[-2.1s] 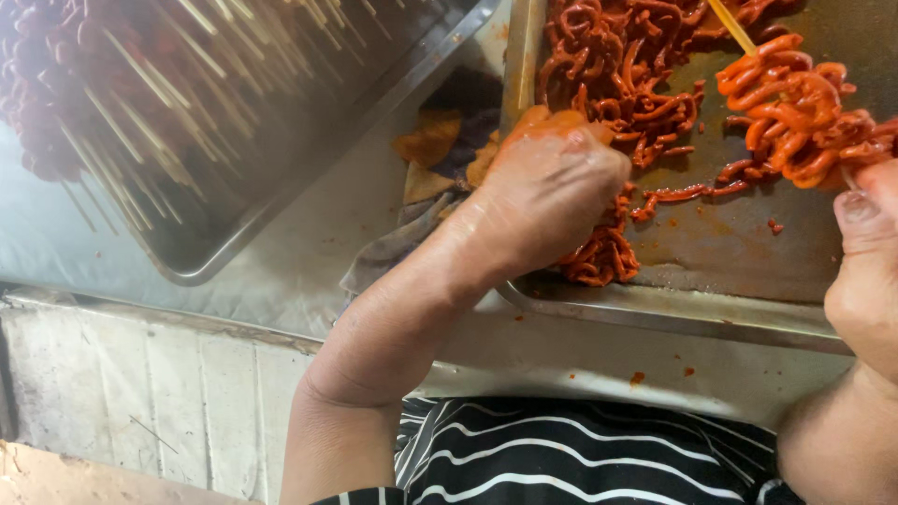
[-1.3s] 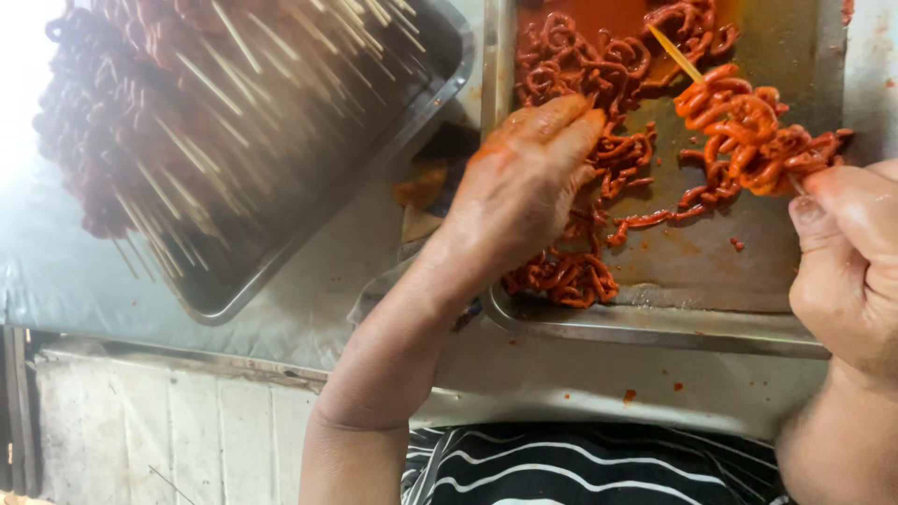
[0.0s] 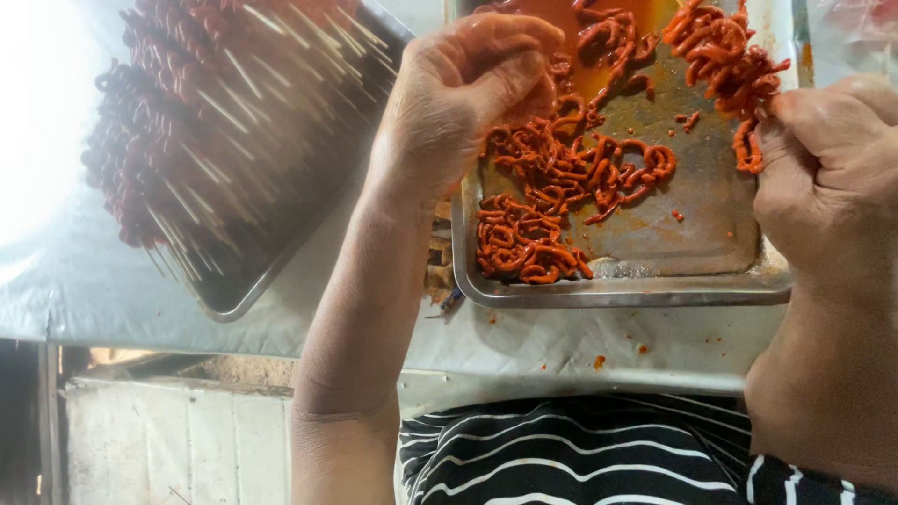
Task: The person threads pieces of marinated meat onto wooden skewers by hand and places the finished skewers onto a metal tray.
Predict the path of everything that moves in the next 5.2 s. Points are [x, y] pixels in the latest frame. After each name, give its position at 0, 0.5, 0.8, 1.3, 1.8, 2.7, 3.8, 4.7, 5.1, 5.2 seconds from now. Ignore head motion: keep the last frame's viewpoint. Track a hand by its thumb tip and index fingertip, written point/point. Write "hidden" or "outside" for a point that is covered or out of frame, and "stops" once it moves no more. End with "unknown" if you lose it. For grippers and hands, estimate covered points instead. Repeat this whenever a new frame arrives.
wooden skewer with marinated meat: [723, 59] [711, 70] [716, 60] [715, 66] [649, 106] [618, 160] [619, 156] [607, 148] [609, 157] [610, 157]
strand of red marinated meat: hidden [549, 112] [603, 133] [557, 100] [506, 122] [500, 117] [519, 115] [524, 100] [521, 111] [522, 111]
left hand: [534, 71]/[549, 54] [555, 147]/[558, 144] [585, 145]/[592, 134] [520, 103]/[538, 78] [485, 103]/[486, 94] [477, 104]/[490, 87] [497, 110]/[520, 98] [487, 100]/[517, 84] [493, 111]/[514, 93] [493, 114]/[513, 97]
right hand: [780, 149]/[774, 132] [774, 146]/[771, 135] [768, 144]/[768, 135] [775, 143]/[768, 137] [731, 165]/[719, 154] [691, 192]/[693, 190] [681, 189]/[684, 183] [672, 188]/[673, 180] [678, 183]/[674, 180] [679, 184]/[676, 180]

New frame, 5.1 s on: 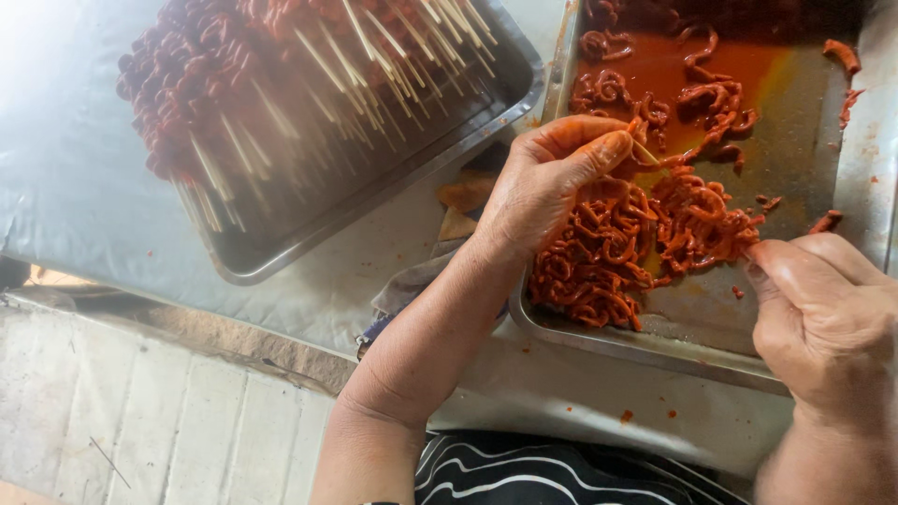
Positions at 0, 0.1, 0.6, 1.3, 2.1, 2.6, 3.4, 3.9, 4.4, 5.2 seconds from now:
strand of red marinated meat: [640, 149] [640, 149] [636, 159] [635, 155] [655, 161] [649, 162] [636, 170] [640, 170] [650, 173] [638, 172]
left hand: [616, 140]/[634, 129] [616, 143]/[631, 132] [617, 143]/[627, 121] [607, 137]/[614, 114] [624, 126]/[626, 169] [605, 129]/[619, 115] [615, 150]/[614, 128] [614, 145]/[614, 124] [628, 159]/[633, 123] [600, 136]/[610, 119]

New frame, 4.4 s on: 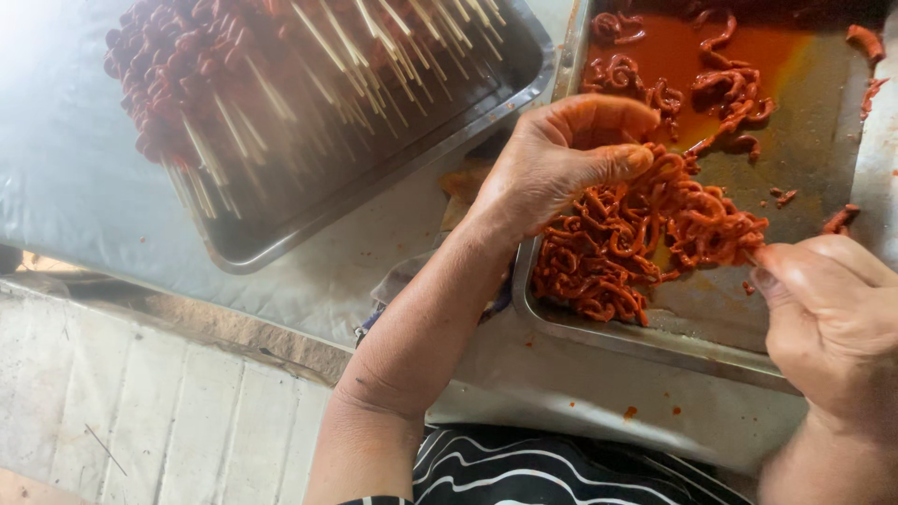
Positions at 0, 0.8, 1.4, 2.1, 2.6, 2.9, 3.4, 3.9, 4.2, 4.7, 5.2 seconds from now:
wooden skewer with marinated meat: [704, 216] [703, 213] [705, 217] [702, 203] [704, 202] [706, 203] [721, 197] [707, 200] [712, 203] stops
strand of red marinated meat: [662, 166] [650, 165] [657, 172] [658, 147] [661, 148] [664, 153] [676, 145] [659, 149] [663, 151] [673, 146] [679, 129]
left hand: [640, 151]/[645, 115] [612, 127]/[621, 109] [635, 145]/[638, 121] [621, 127]/[628, 96] [619, 129]/[629, 106] [638, 143]/[648, 118] [641, 144]/[653, 106] [623, 124]/[625, 98] [632, 128]/[631, 101] [640, 130]/[653, 108] [665, 144]/[677, 121]
right hand: [759, 268]/[767, 262] [763, 267]/[771, 265] [763, 272]/[764, 265] [757, 263]/[772, 261] [766, 262]/[775, 259] [767, 260]/[774, 257] [788, 273]/[790, 264] [780, 269]/[781, 261] [781, 272]/[780, 263] [776, 270]/[775, 262] [768, 266]/[774, 257]

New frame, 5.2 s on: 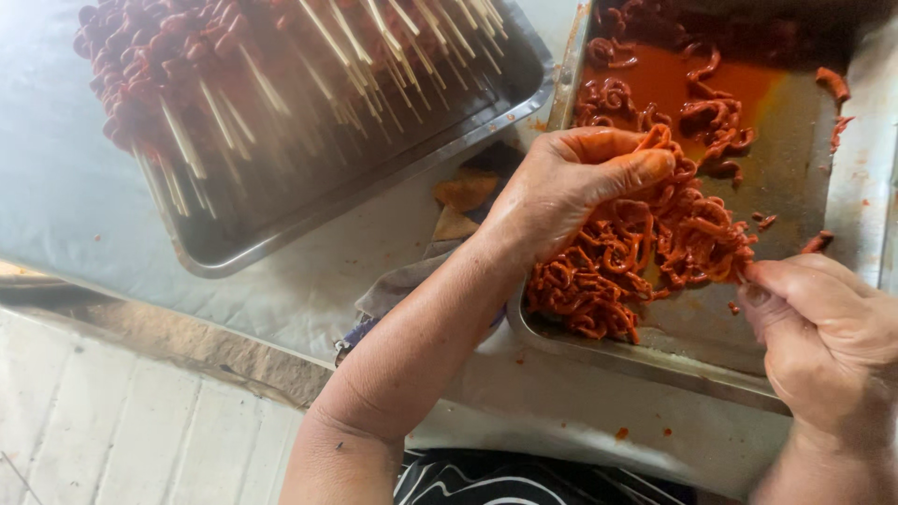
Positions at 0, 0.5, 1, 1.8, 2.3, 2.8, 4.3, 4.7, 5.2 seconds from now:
wooden skewer with marinated meat: [697, 224] [705, 215] [695, 215] [706, 198] [695, 207] [696, 218] [687, 211] [700, 202] [692, 208]
strand of red marinated meat: [666, 154] [671, 146] [667, 155] [666, 127] [660, 143] [665, 156] [651, 163] [667, 138] [659, 154]
left hand: [655, 166]/[663, 147] [673, 179]/[683, 156] [644, 139]/[661, 129] [611, 108]/[623, 91] [619, 121]/[625, 104] [638, 141]/[645, 115] [625, 137]/[627, 115] [664, 169]/[668, 127] [680, 185]/[690, 152]
right hand: [743, 285]/[749, 276] [756, 285]/[764, 277] [772, 288]/[759, 275] [762, 270]/[774, 267] [753, 272]/[765, 269] [755, 282]/[761, 277] [747, 286]/[751, 277] [762, 274]/[764, 269] [756, 281]/[754, 267]

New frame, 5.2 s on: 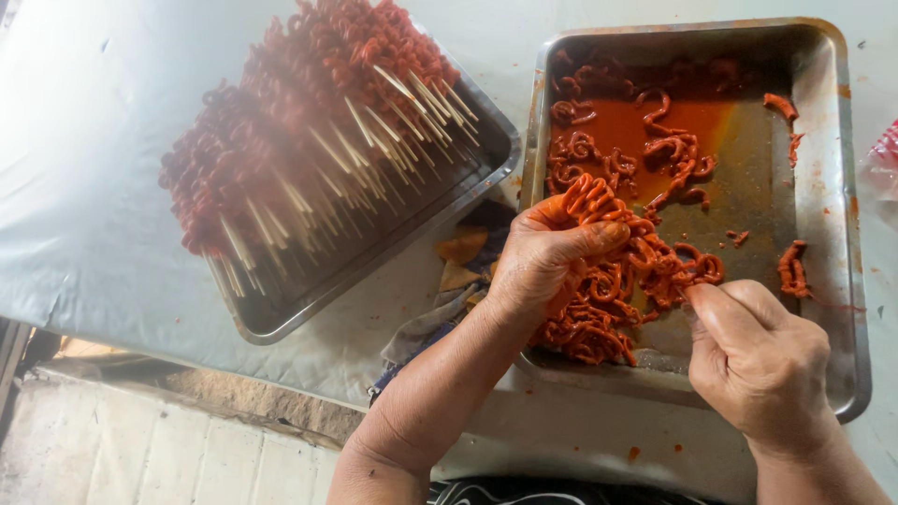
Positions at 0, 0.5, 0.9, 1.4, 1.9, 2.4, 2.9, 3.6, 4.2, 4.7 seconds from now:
wooden skewer with marinated meat: [634, 241] [631, 227] [621, 226] [620, 229] [650, 239] [699, 220] [666, 228] [645, 241] [644, 240] [631, 239]
strand of red marinated meat: [593, 201] [592, 181] [587, 182] [584, 187] [613, 185] [672, 164] [617, 180] [596, 196] [601, 190] [588, 195]
left hand: [613, 225]/[621, 195] [640, 261]/[649, 227] [641, 264]/[644, 234] [614, 236]/[619, 210] [598, 244]/[626, 210] [632, 281]/[631, 272] [590, 226]/[620, 191] [598, 232]/[613, 202] [589, 217]/[601, 188] [600, 236]/[612, 214]
right hand: [703, 300]/[694, 287] [703, 301]/[695, 292] [699, 299]/[685, 293] [697, 301]/[684, 296] [727, 319]/[724, 306] [790, 339]/[769, 322] [748, 340]/[740, 326] [713, 344]/[707, 332] [700, 317]/[703, 317] [710, 317]/[695, 311]

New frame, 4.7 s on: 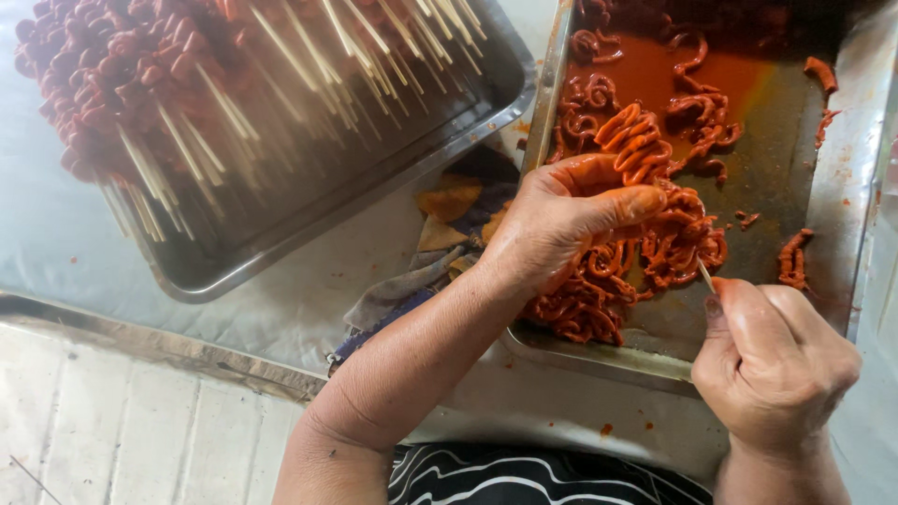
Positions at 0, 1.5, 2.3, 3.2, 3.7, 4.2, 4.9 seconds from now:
wooden skewer with marinated meat: [665, 201] [655, 202] [650, 206] [656, 218] [656, 207] [655, 202] [714, 204]
strand of red marinated meat: [634, 143] [625, 149] [620, 150] [640, 169] [627, 162] [631, 158] [704, 143]
left hand: [644, 198]/[655, 169] [637, 176]/[653, 151] [622, 168]/[629, 137] [616, 161]/[628, 137] [655, 222]/[667, 187] [661, 225]/[667, 199] [638, 235]/[683, 201]
right hand: [735, 298]/[725, 292] [716, 295]/[713, 295] [710, 290]/[710, 296] [713, 295]/[711, 295] [717, 298]/[715, 287] [719, 295]/[714, 287] [749, 319]/[751, 300]

